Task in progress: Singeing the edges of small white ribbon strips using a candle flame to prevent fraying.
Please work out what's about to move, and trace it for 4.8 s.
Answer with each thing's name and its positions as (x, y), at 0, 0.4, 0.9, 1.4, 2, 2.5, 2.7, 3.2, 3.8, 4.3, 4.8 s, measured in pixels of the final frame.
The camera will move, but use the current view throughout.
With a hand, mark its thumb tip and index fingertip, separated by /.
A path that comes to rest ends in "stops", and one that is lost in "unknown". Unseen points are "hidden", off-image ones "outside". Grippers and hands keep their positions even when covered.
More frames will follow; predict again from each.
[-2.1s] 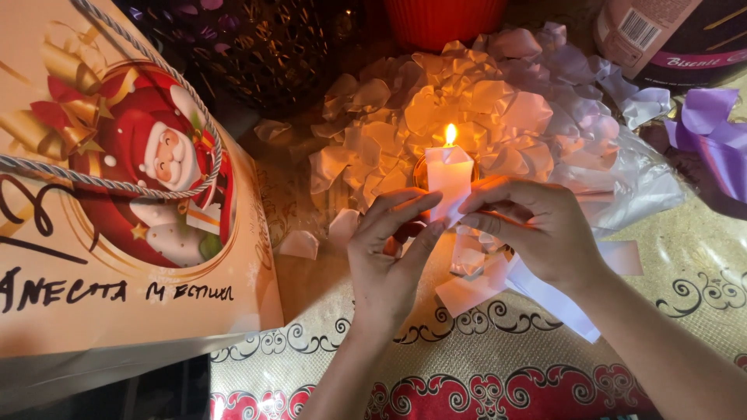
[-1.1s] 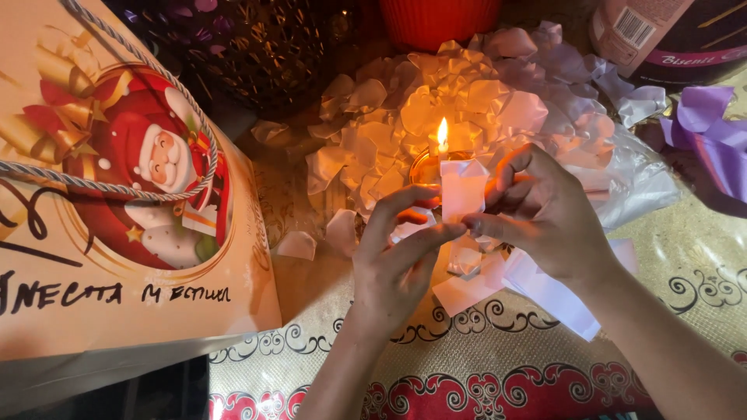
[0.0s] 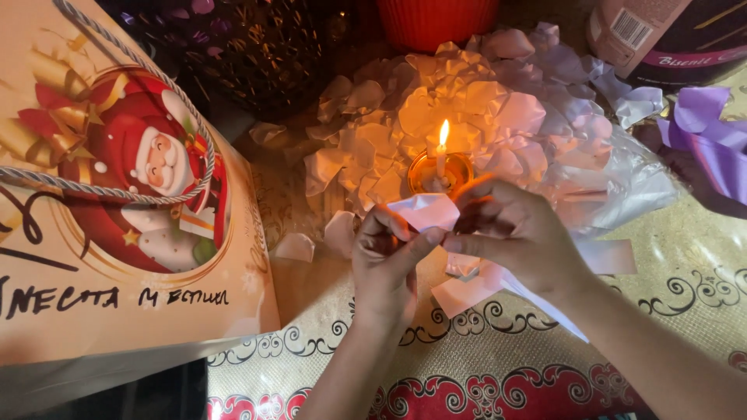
small white ribbon piece folded into a petal: (425, 212) (420, 206) (455, 202) (461, 142) (456, 137) (454, 142) (453, 143) (445, 204) (437, 211) (432, 215) (447, 197)
left hand: (435, 233)/(401, 241) (439, 224)/(411, 233) (442, 218)/(434, 226) (456, 231)/(442, 228) (458, 232)/(444, 226) (458, 233)/(445, 224) (458, 231)/(447, 225) (450, 219)/(452, 220) (437, 224)/(441, 221) (448, 226)/(432, 214) (431, 228)/(411, 179)
right hand: (446, 250)/(454, 215) (444, 233)/(450, 232) (460, 207)/(466, 207) (463, 146)/(475, 143) (460, 143)/(472, 140) (458, 148)/(469, 143) (460, 148)/(469, 147) (477, 222)/(478, 222) (471, 230)/(475, 220) (465, 237)/(467, 231) (470, 223)/(479, 218)

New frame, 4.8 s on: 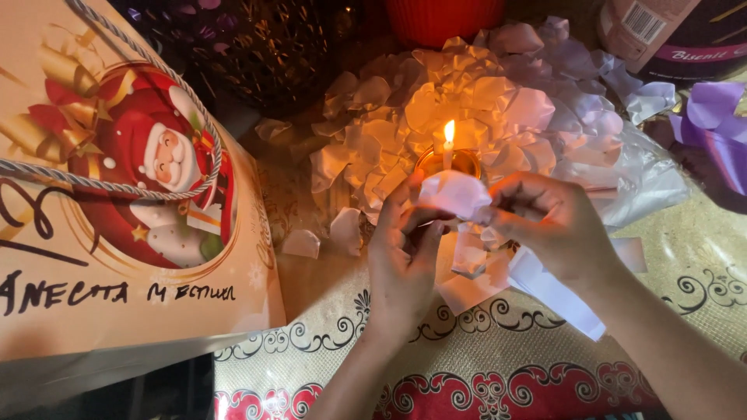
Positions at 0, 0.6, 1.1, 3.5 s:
left hand: (439, 225)/(419, 176) (498, 279)/(507, 243) (509, 292)/(514, 268) unknown
right hand: (478, 220)/(487, 215) (567, 161)/(558, 153) (555, 185)/(531, 190) unknown

